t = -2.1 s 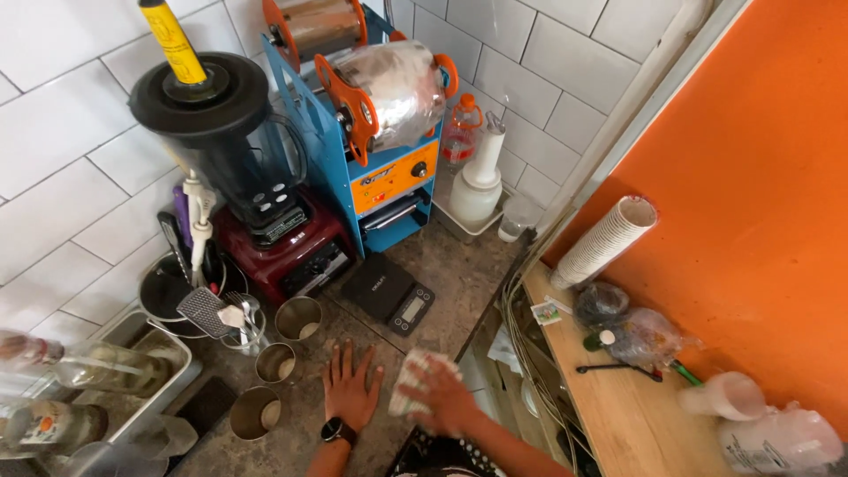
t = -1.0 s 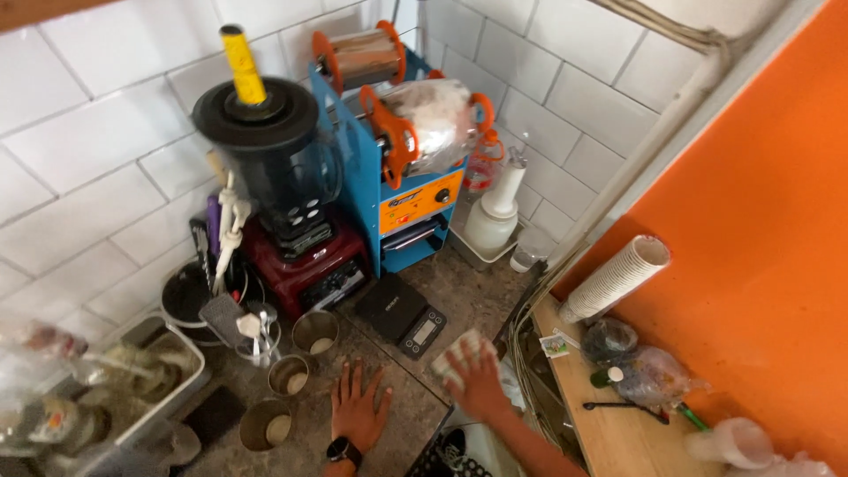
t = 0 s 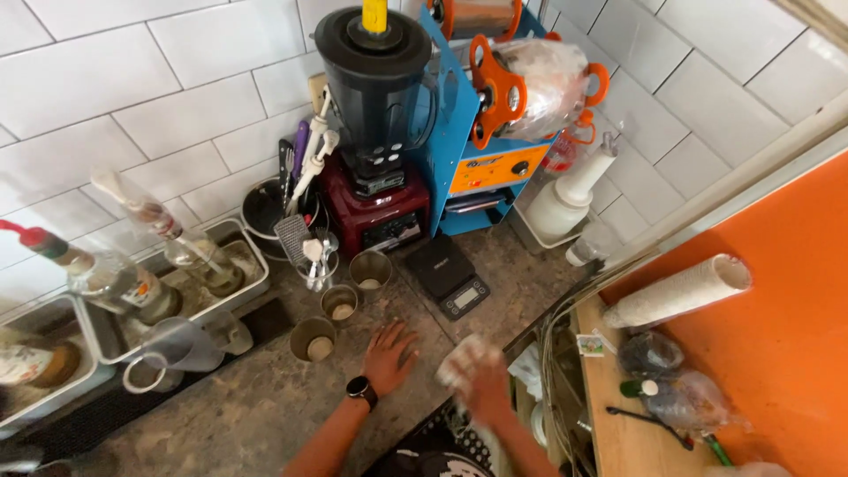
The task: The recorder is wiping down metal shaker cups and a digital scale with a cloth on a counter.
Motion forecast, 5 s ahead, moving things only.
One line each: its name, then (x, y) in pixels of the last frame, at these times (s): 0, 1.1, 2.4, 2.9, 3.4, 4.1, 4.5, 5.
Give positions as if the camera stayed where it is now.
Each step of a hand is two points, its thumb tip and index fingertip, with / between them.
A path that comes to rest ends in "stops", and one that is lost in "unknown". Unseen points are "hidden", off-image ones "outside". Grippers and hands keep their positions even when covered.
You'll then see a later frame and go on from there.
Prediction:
white checked cloth: (464, 362) (412, 388) (347, 463) (364, 428) (275, 454) (395, 397) (339, 450) (337, 445)
left hand: (415, 354)/(414, 334) (373, 399)/(363, 380) outside/(378, 436) (394, 451)/(393, 406) (314, 454)/(299, 415) outside/(209, 452) outside/(192, 453) outside/(198, 452)
right hand: (451, 385)/(450, 357) (395, 417)/(386, 388) (440, 427)/(444, 406) (418, 457)/(423, 433) (384, 450)/(397, 418) (364, 421)/(375, 382) outside/(319, 434) (316, 472)/(319, 427)

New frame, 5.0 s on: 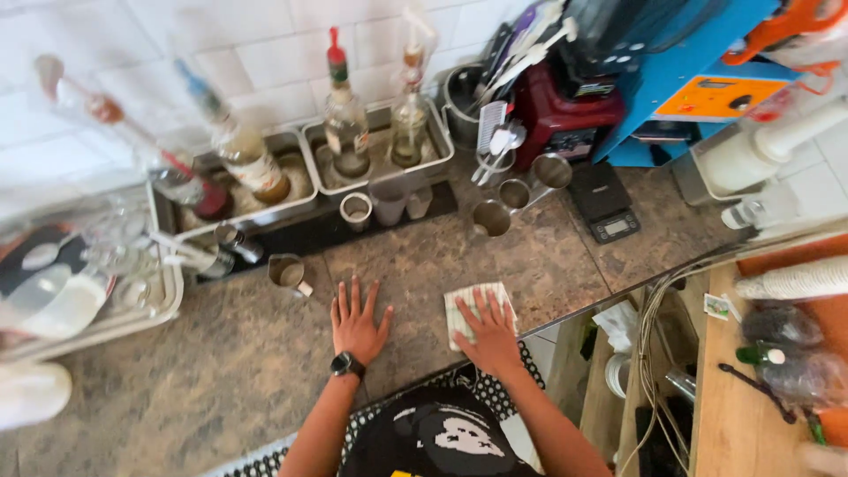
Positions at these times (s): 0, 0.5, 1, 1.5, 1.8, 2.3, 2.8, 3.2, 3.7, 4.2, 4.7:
white checked cloth: (478, 313) (491, 297) (571, 274) (597, 277) (552, 281) (579, 264) (588, 266) (594, 275) (561, 265) (576, 257) (576, 257)
large metal shaker cup: (490, 219) (490, 219) (490, 219) (490, 219) (490, 219) (490, 219) (490, 219) (490, 219) (484, 228) (476, 212) (474, 199)
left hand: (390, 307)/(376, 280) (389, 307)/(372, 280) (421, 268)/(407, 245) (437, 263)/(419, 239) (435, 259)/(416, 242) (440, 257)/(421, 236) (440, 260)/(422, 237) (440, 261)/(423, 239) (500, 246)/(467, 208) (490, 227)/(459, 194) (490, 212)/(457, 182)
right hand: (458, 328)/(464, 294) (468, 311)/(476, 275) (535, 276)/(554, 253) (563, 281)/(578, 257) (524, 292)/(535, 264) (544, 270)/(557, 247) (550, 271)/(567, 248) (561, 284)/(569, 260) (529, 280)/(539, 252) (517, 246)/(530, 228) (515, 224)/(520, 221)

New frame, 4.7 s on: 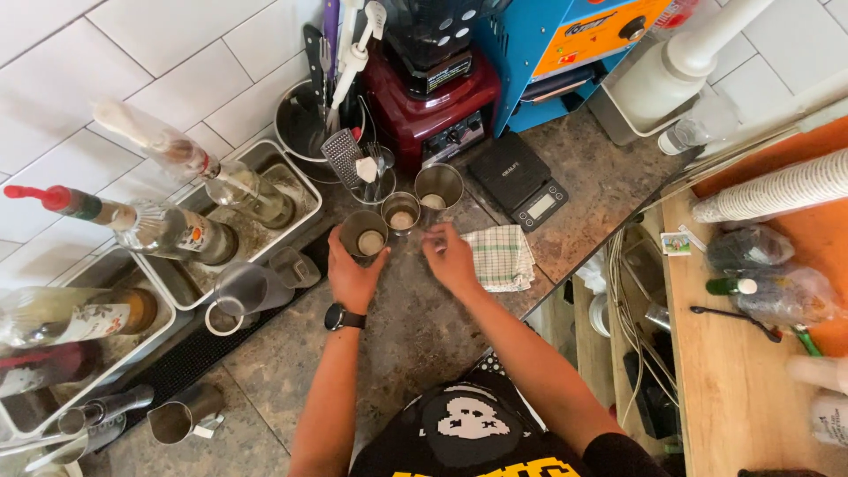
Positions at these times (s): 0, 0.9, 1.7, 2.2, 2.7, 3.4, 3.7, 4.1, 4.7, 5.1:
white checked cloth: (500, 258) (530, 266) (591, 247) (562, 176) (560, 197) (490, 267) (569, 220) (428, 350) (441, 346) (569, 233)
black digital scale: (518, 182) (518, 182) (526, 190) (483, 276) (454, 280) (445, 295) (432, 297) (425, 294) (458, 283) (481, 271)
left hand: (386, 244)/(336, 223) (453, 282)/(446, 265) (521, 217)/(500, 164) (481, 304)/(453, 258) (455, 310)/(418, 269) (441, 314)/(404, 274) (430, 317)/(391, 278) (423, 315)/(384, 277) (452, 303)/(414, 265) (473, 287)/(435, 251)
right hand: (423, 241)/(430, 231) (495, 280)/(499, 250) (559, 253)/(570, 225) (522, 189)/(535, 158) (521, 211)/(535, 181) (457, 314)/(465, 270) (533, 242)/(545, 215) (428, 362)/(433, 323) (433, 345)/(425, 312) (527, 242)/(540, 210)

